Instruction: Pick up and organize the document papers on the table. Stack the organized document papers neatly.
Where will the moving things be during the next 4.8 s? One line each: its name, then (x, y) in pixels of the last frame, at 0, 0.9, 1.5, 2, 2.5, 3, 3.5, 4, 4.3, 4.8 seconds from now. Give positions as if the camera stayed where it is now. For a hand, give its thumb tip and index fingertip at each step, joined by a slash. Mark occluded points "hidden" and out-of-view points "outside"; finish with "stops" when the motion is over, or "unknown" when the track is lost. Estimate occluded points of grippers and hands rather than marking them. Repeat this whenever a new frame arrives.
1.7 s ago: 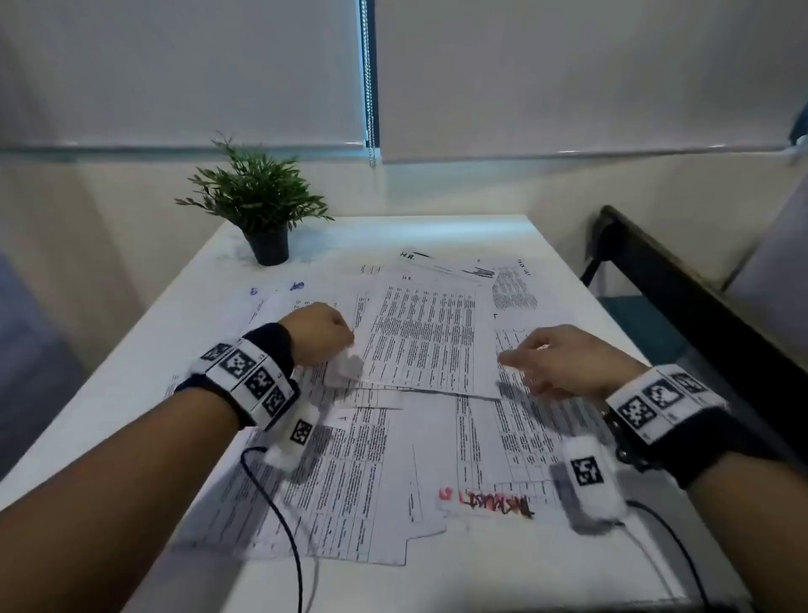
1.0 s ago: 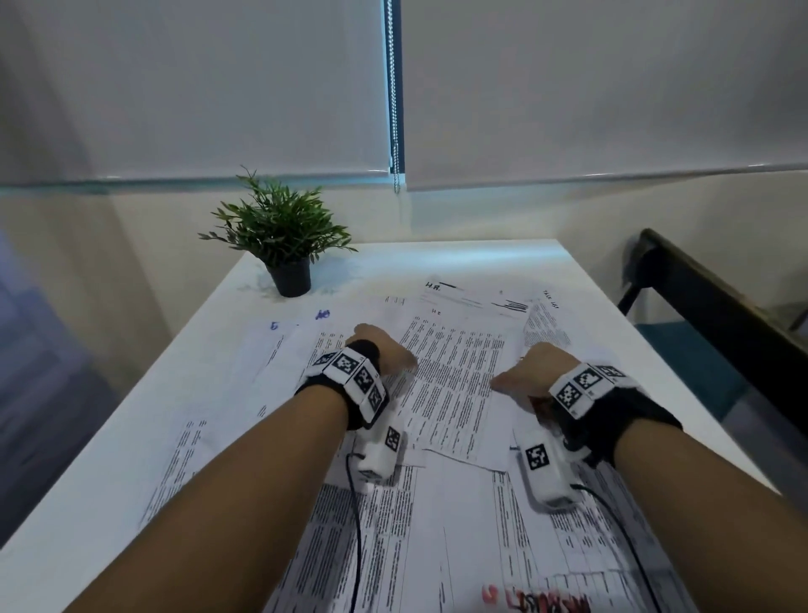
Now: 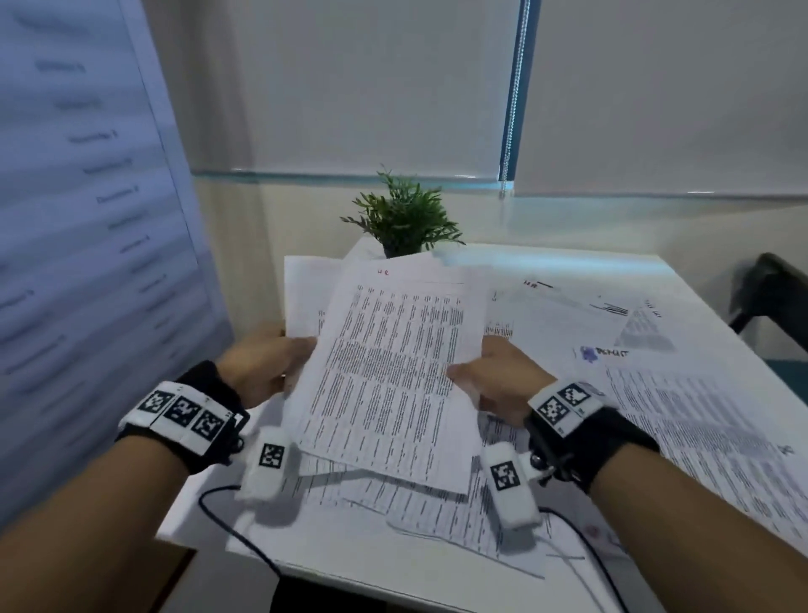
bunch of printed table sheets: (389, 369) (345, 397) (345, 397) (345, 397) hidden hidden hidden hidden hidden hidden
tasklist sheets with blue scribble: (688, 423) (688, 423) (749, 441) outside (393, 413) (389, 358) (389, 358) hidden hidden hidden
sheets with red writing and I.T. label: (685, 529) (685, 529) (685, 529) (685, 529) (685, 529) (713, 478) (564, 336) (379, 432) (358, 386) (358, 386)
bunch of sheets marked H.R.: (581, 319) (581, 319) (581, 319) (581, 319) (581, 319) (581, 319) (581, 319) (581, 319) (581, 319) (618, 324)
left hand: (315, 345)/(326, 354) (550, 361)/(543, 352) (658, 433)/(628, 396) (667, 333)/(627, 284) (347, 417)/(316, 359) (521, 372)/(518, 337) (512, 343)/(516, 308) (353, 385)/(345, 341) (511, 346)/(510, 338) (630, 377)/(618, 383)
right hand: (439, 375)/(445, 369) (682, 404)/(733, 409) (735, 427)/(783, 431) outside (667, 438)/(730, 457) (738, 428)/(767, 433) (637, 300)/(620, 286) (496, 363)/(514, 363) (616, 354)/(651, 374) (673, 366)/(705, 365)

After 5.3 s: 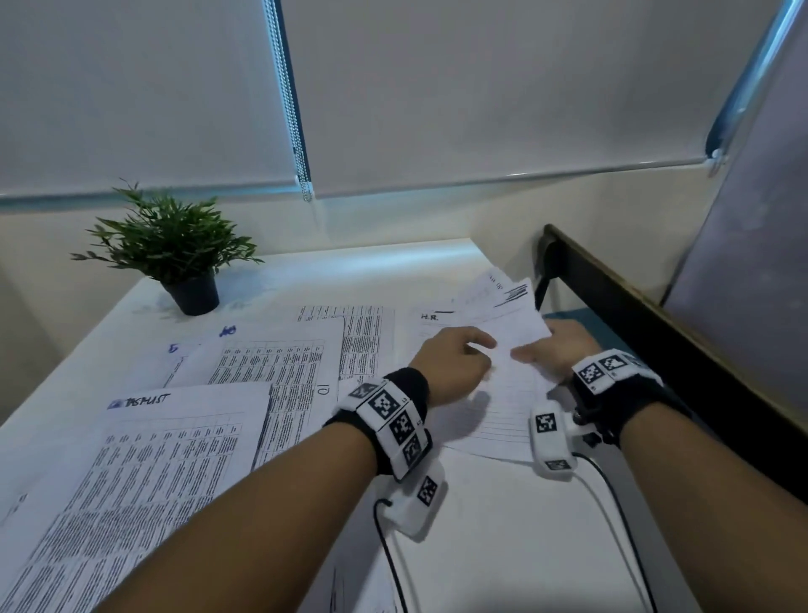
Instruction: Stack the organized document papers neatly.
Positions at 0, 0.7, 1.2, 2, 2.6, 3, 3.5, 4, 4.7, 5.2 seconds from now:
bunch of sheets marked H.R.: (492, 379) (253, 360) (166, 519) (198, 515) (198, 515) (198, 515) hidden hidden hidden hidden
printed sheets marked 10: (278, 377) (278, 377) (278, 377) (278, 377) (288, 341) (241, 216) (130, 522) (168, 515) stops
paper stack topped by Tasklist 5: (162, 364) (162, 364) (162, 364) (162, 364) (162, 364) (162, 364) (162, 364) (162, 364) (298, 367) (323, 364)
left hand: (483, 358)/(496, 343) (156, 357)/(163, 338) (22, 505)/outside (251, 364)/(202, 371) (234, 315)/(241, 316) (125, 179)/(129, 155) (11, 525)/(8, 493) (188, 360)/(167, 355) (241, 350)/(231, 349) (270, 348)/(251, 329)
right hand: (519, 355)/(521, 347) (321, 364)/(320, 350) (255, 463)/(281, 468) (314, 366)/(364, 364) (348, 328)/(353, 333) (319, 241)/(316, 229) (232, 469)/(259, 453) (338, 372)/(374, 380) (328, 338)/(352, 357) (358, 345)/(353, 339)

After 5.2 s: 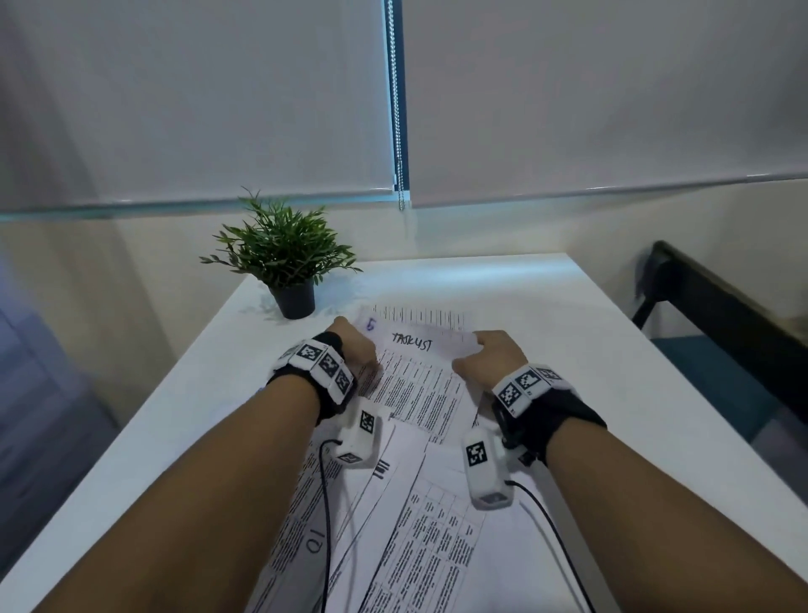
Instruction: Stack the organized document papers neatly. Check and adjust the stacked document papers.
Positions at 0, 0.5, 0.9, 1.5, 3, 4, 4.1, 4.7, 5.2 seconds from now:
paper stack topped by Tasklist 5: (417, 379) (421, 298) (366, 257) (282, 526) (452, 546) (346, 535) (342, 517) (380, 528) (406, 542)
left hand: (371, 360)/(350, 338) (363, 265)/(356, 241) (292, 228)/(273, 173) (226, 487)/(176, 436) (410, 532)/(365, 441) (317, 487)/(262, 431) (293, 497)/(234, 441) (324, 507)/(273, 425) (319, 512)/(289, 512)
right hand: (463, 366)/(456, 358) (481, 320)/(502, 303) (443, 271)/(445, 246) (488, 571)/(547, 580) (502, 543)/(577, 557) (382, 503)/(426, 514) (414, 493)/(462, 514) (429, 510)/(466, 465) (465, 514)/(506, 467)

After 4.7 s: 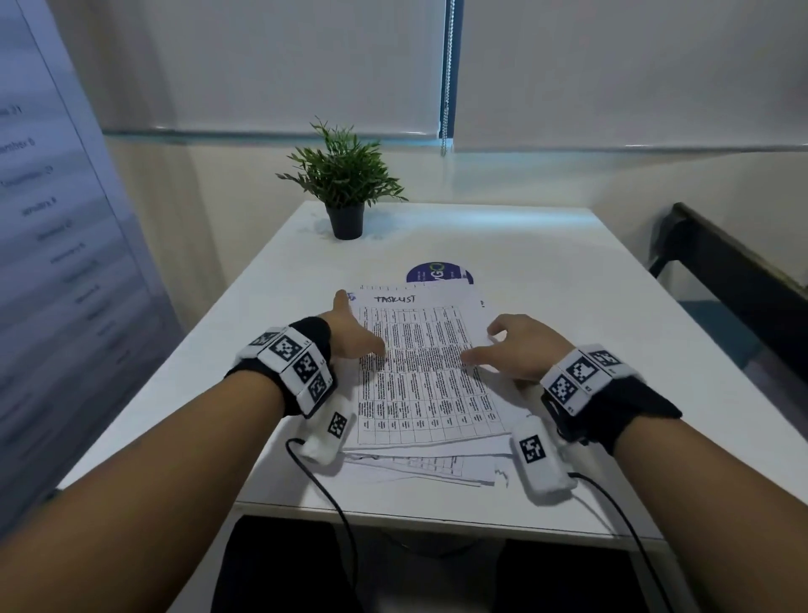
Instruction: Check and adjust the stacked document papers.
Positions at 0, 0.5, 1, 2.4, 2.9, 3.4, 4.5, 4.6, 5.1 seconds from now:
paper stack topped by Tasklist 5: (423, 367) (443, 372) (451, 374) (453, 338) (474, 188) (476, 254) (476, 269) (480, 262) (477, 304)
left hand: (382, 347)/(342, 295) (381, 345)/(357, 348) (399, 343)/(388, 353) (411, 300)/(382, 243) (388, 205)/(366, 142) (420, 243)/(400, 202) (385, 258)/(391, 235) (389, 260)/(394, 230) (398, 283)/(375, 244)
right hand: (462, 350)/(490, 334) (489, 352)/(521, 338) (491, 356)/(539, 370) (498, 349)/(532, 365) (515, 219)/(535, 191) (514, 263)/(522, 236) (557, 290)/(560, 247) (564, 281)/(561, 246) (549, 301)/(551, 270)

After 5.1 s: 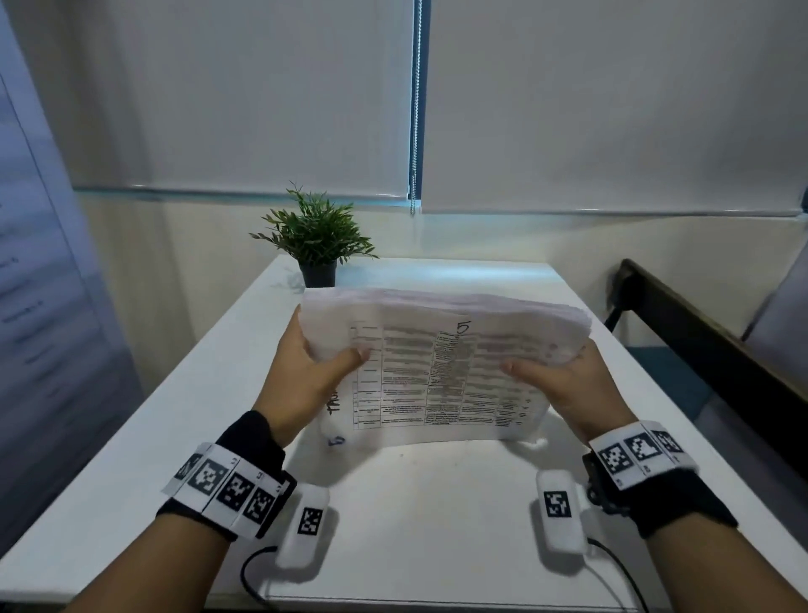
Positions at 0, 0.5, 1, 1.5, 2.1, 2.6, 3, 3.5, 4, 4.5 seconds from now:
paper stack topped by Tasklist 5: (439, 369) (442, 370) (439, 370) (425, 301) (446, 315) (447, 349) (456, 338) (459, 332) (431, 392) (432, 395)
left hand: (363, 350)/(342, 311) (343, 342)/(343, 312) (344, 345)/(341, 312) (405, 225)/(424, 202) (397, 289)/(400, 268) (379, 325)/(373, 296) (386, 313)/(378, 298) (385, 393)/(385, 375) (376, 415)/(361, 419) (415, 407)/(414, 373)
right hand: (507, 364)/(508, 335) (518, 341)/(524, 318) (511, 336)/(517, 315) (476, 311)/(521, 231) (499, 286)/(508, 274) (496, 342)/(504, 315) (506, 330)/(507, 311) (505, 398)/(488, 379) (486, 413)/(502, 411) (463, 396)/(458, 381)

